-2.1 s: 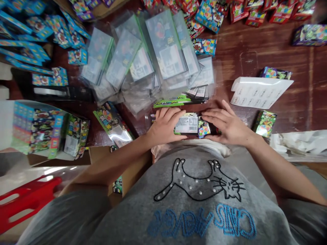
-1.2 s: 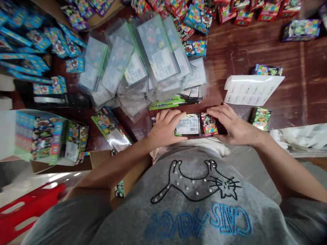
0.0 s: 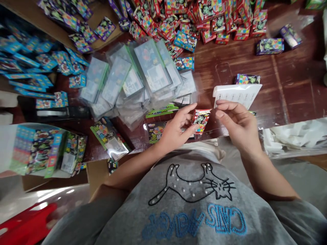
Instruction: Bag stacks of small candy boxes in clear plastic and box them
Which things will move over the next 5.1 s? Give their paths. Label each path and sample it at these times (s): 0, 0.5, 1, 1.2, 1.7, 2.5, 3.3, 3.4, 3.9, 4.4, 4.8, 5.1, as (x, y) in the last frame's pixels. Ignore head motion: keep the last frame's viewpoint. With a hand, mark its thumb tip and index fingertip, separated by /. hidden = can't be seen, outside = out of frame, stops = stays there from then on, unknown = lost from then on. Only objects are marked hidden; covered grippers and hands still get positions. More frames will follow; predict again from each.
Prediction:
clear plastic package with black and green print: (166, 131) (166, 131) (166, 131) (166, 131) (166, 131) (171, 130) (172, 130) (171, 129) (173, 128) (184, 118) (189, 124) (187, 123)
red candy box: (201, 121) (201, 121) (200, 120) (200, 123) (216, 130) (214, 126) (203, 125) (201, 125) (194, 125) hidden hidden hidden
green candy box: (252, 115) (252, 115) (252, 115) (252, 115) (252, 115) (241, 127) (200, 129) (198, 127) (200, 123) (195, 108) hidden hidden
left hand: (198, 128)/(197, 105) (195, 127)/(196, 107) (195, 127)/(197, 109) (198, 128)/(197, 113) (215, 138)/(214, 116) (208, 134)/(217, 119) (184, 140)/(185, 119) (184, 139)/(185, 118) (183, 138)/(183, 116) (193, 129)/(182, 101) (185, 111)/(182, 99) (181, 107)/(179, 101)
right hand: (214, 115)/(214, 112) (209, 118)/(209, 114) (208, 118)/(209, 116) (204, 129)/(205, 111) (214, 142)/(215, 117) (227, 141)/(233, 113) (197, 144)/(192, 118) (195, 142)/(191, 116) (201, 141)/(196, 112) (199, 127)/(199, 105) (200, 110)/(203, 98) (198, 109)/(200, 102)

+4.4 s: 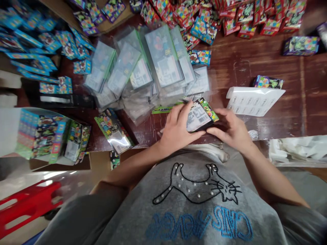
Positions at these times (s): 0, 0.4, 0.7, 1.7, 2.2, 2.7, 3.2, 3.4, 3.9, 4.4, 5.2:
clear plastic package with black and green print: (193, 118) (198, 125) (196, 125) (192, 127) (189, 122) (193, 125) (193, 125) (193, 125) (193, 125) (193, 125) (193, 130)
white sticker sheet: (254, 101) (254, 101) (254, 101) (254, 101) (250, 98) (253, 93) (250, 102) (253, 104) (256, 103) (253, 101) (246, 97)
left hand: (201, 130)/(194, 101) (196, 111)/(194, 98) (193, 107)/(191, 100) (195, 111)/(192, 108) (191, 99)/(191, 100) (237, 87)/(244, 75) (249, 87)/(232, 92) (249, 92)/(236, 94) (248, 91)/(236, 91) (245, 90)/(235, 94) (189, 107)/(193, 108)
right hand: (209, 130)/(212, 106) (213, 113)/(217, 100) (212, 111)/(213, 104) (208, 115)/(207, 113) (259, 99)/(261, 89) (259, 89)/(256, 88) (279, 93)/(268, 100) (287, 99)/(275, 89) (288, 98)/(280, 106) (286, 94)/(278, 98) (197, 111)/(196, 83)

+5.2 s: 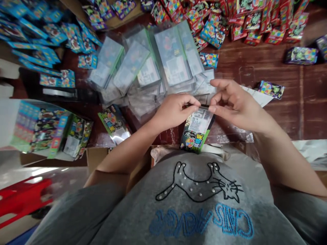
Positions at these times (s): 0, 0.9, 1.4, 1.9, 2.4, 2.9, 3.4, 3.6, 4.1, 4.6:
clear plastic package with black and green print: (197, 130) (178, 96) (188, 125) (193, 124) (198, 126) (195, 127) (191, 132) stops
blue candy box: hidden (232, 88) (248, 51) (239, 36) (204, 101) (192, 105) (193, 113) hidden hidden hidden
left hand: (196, 107)/(200, 108) (152, 98)/(140, 84) (188, 121)/(181, 110) (193, 117)/(185, 107) (200, 124)/(191, 114) (194, 127)/(186, 106) (187, 124)/(184, 113) (181, 116)/(184, 115) (186, 115)/(186, 114) (189, 120)/(189, 117)
right hand: (207, 111)/(206, 84) (223, 120)/(250, 91) (218, 98)/(250, 55) (236, 55)/(254, 1) (213, 105)/(207, 66) (199, 118)/(193, 80) (202, 122)/(218, 93) (202, 124)/(213, 95) (199, 119)/(213, 85) (206, 125)/(217, 89)

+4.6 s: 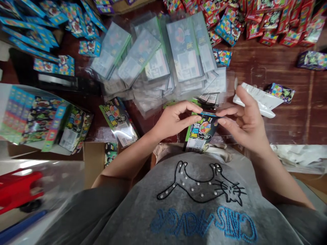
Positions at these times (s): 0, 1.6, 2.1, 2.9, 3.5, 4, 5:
clear plastic package with black and green print: (201, 133) (98, 119) stops
clear plastic package with black and green print: (185, 54) (181, 70) (184, 71) (173, 100) (197, 126) (213, 110) (210, 101)
left hand: (202, 119)/(199, 115) (132, 99)/(142, 93) (180, 86)/(171, 74) unknown
right hand: (218, 125)/(234, 88) (197, 104)/(189, 103) (198, 101)/(194, 101) (179, 109)/(162, 100) (206, 120)/(210, 119) (227, 108)/(219, 111) (267, 101)/(264, 96)

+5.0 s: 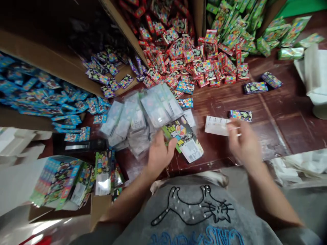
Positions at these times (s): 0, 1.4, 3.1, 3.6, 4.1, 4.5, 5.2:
white sticker sheet: (219, 126) (263, 133) (263, 133) (263, 133) (283, 132) (295, 132) (295, 132)
clear plastic package with black and green print: (182, 138) (214, 129) (214, 129) (214, 129) (214, 129) (214, 129) (183, 155)
blue candy box: (185, 87) (271, 154) hidden (216, 112) (218, 115) (220, 117) (211, 126)
purple candy box: (241, 116) (265, 96) hidden (229, 112) hidden hidden (220, 127)
red candy box: hidden hidden (255, 97) (244, 103) (250, 107) (230, 114) hidden
green candy box: hidden hidden (265, 100) (264, 102) (264, 102) (242, 112) (245, 108)
left hand: (174, 136)/(169, 130) (264, 151)/(273, 142) (253, 102)/(260, 93) (243, 98)/(255, 80) (247, 114)/(261, 93) (217, 139)/(228, 117) (190, 165)/(181, 143)
right hand: (225, 128)/(226, 123) (266, 102)/(264, 88) (268, 101)/(258, 91) unknown

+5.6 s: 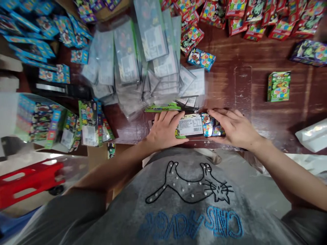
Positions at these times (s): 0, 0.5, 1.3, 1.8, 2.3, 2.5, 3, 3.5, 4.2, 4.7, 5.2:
clear plastic package with black and green print: (180, 126) (187, 127) (196, 125) (198, 124) (199, 125) (199, 124) (198, 126) (196, 123) (213, 114) (209, 129) (202, 134)
purple candy box: (218, 127) (221, 130) (219, 125) (213, 122) hidden hidden hidden hidden hidden hidden hidden
red candy box: hidden hidden (229, 126) (228, 122) (219, 126) (212, 122) hidden hidden hidden hidden hidden
green candy box: (279, 86) (279, 86) (279, 86) (279, 86) (279, 86) (279, 86) (271, 92) (220, 122) (232, 93) hidden hidden
left hand: (185, 139)/(184, 112) (187, 140)/(190, 114) (190, 139)/(193, 113) (192, 137)/(192, 112) (193, 137)/(193, 112) (192, 136)/(192, 111) (192, 137)/(192, 112) (193, 134)/(194, 110) (211, 124)/(202, 92) (202, 110)/(203, 101) (204, 110)/(202, 110)
right hand: (209, 138)/(207, 109) (212, 142)/(219, 110) (219, 135)/(213, 111) (224, 139)/(222, 108) (218, 138)/(216, 112) (212, 138)/(210, 112) (259, 109)/(260, 80) (221, 128)/(211, 110) (228, 113)/(237, 90) (222, 119)/(228, 110) (218, 121)/(218, 117)

